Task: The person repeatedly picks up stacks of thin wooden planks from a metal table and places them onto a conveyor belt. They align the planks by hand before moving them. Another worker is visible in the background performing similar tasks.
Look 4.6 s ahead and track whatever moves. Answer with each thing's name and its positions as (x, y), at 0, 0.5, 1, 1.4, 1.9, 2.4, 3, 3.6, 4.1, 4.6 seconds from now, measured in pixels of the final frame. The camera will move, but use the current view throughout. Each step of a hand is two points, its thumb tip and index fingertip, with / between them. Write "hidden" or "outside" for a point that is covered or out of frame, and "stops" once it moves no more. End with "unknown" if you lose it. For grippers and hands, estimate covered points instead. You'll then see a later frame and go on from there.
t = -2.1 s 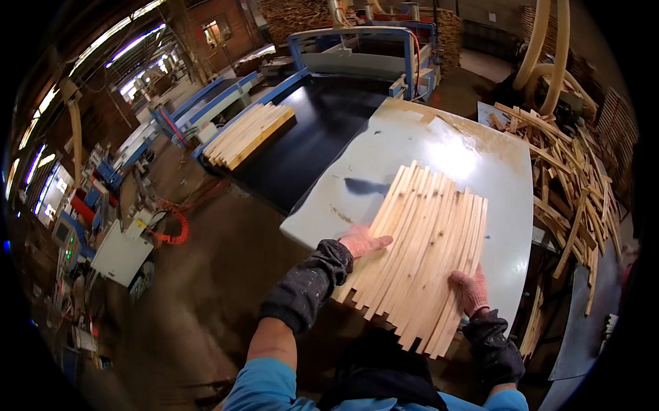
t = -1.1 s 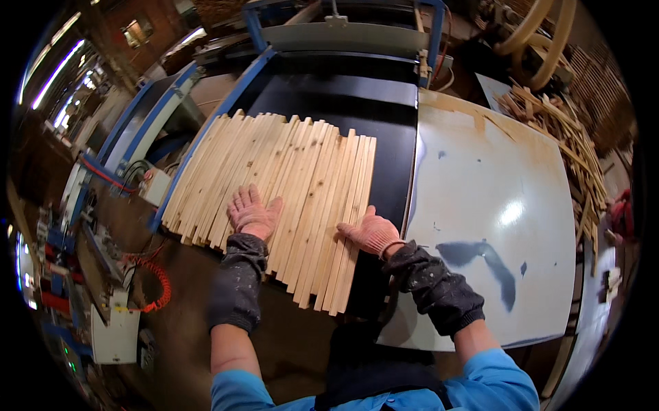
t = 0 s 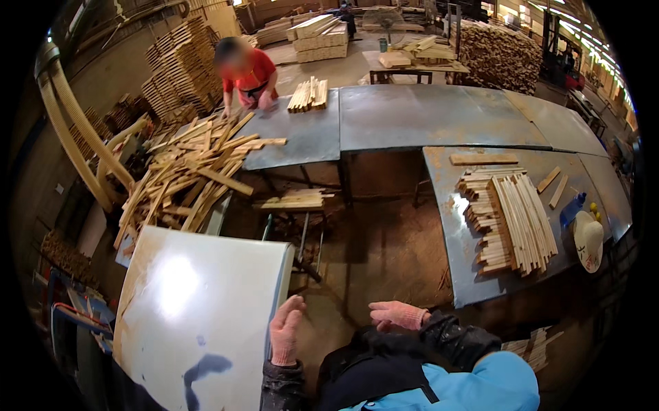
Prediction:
narrow bundle of wooden planks: (316, 94) (316, 94) (316, 94) (316, 94) (316, 94) (319, 96) (333, 109) (365, 140) stops
thin wooden plank: hidden hidden hidden hidden hidden hidden hidden hidden (383, 130) (305, 199)
darker wooden plank: hidden hidden hidden (316, 88) (316, 88) (318, 89) (331, 98) (363, 124) (364, 116) (359, 121)
left hand: (297, 312)/(296, 299) (353, 232)/(354, 233) (352, 159)/(351, 163) (332, 134)/(328, 142) (304, 120)/(296, 123) (312, 115)/(305, 112) (330, 133)/(323, 129) (356, 172)/(348, 164) (364, 148)/(353, 146) (320, 196)/(314, 201)
right hand: (373, 315)/(368, 314) (401, 253)/(397, 253) (380, 178)/(384, 184) (360, 146)/(361, 152) (336, 115)/(340, 119) (326, 108)/(334, 106) (346, 124)/(352, 121) (381, 170)/(388, 162) (385, 155)/(392, 149) (363, 145)/(374, 136)

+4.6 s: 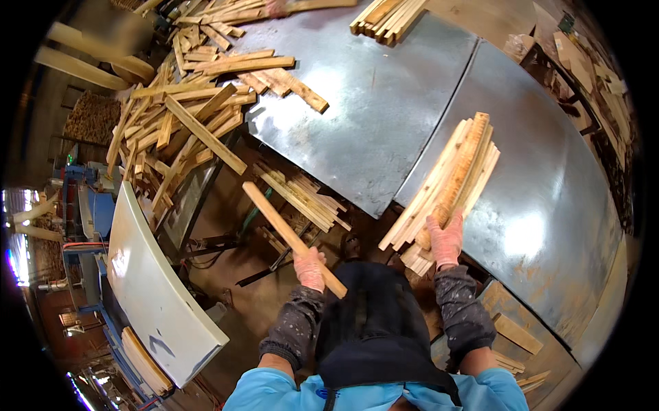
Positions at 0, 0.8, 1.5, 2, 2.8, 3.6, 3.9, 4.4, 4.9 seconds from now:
narrow bundle of wooden planks: (441, 190) (441, 190) (441, 190) (441, 190) (441, 190) (428, 231) (332, 250) (202, 356) (162, 353)
darker wooden plank: (457, 180) (455, 174) (483, 366) (446, 398) hidden hidden hidden hidden hidden
left hand: (314, 248)/(305, 245) (296, 217)/(295, 218) (316, 239)/(312, 238) (360, 290)/(356, 294) (395, 213)/(385, 189) (415, 268)/(391, 232) (345, 299)/(307, 271) (214, 371)/(204, 357) (174, 361)/(165, 357)
right hand: (431, 216)/(461, 206) (431, 207)/(463, 196) (440, 362)/(458, 370) (407, 409)/outside (448, 355)/(464, 353) (436, 255)/(441, 240) (371, 270)/(379, 244) (216, 359)/(215, 344) (169, 360)/(168, 344)

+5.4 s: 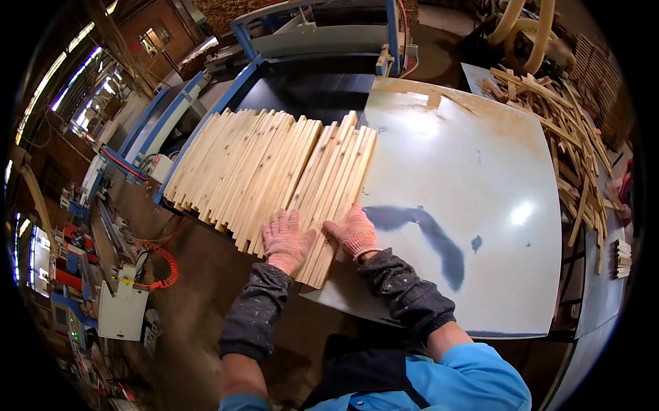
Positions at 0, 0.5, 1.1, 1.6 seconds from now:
narrow bundle of wooden planks: (329, 195) (318, 193) (304, 188) (316, 195)
small bunch of wooden planks: (348, 200) (346, 206) (379, 223) (386, 195)
left hand: (317, 234)/(296, 211) (322, 238)/(320, 212) (323, 238)/(325, 212) (222, 220)/(209, 203)
right hand: (331, 224)/(356, 211) (329, 206)/(363, 181) (365, 223)/(399, 198) (342, 201)/(353, 197)

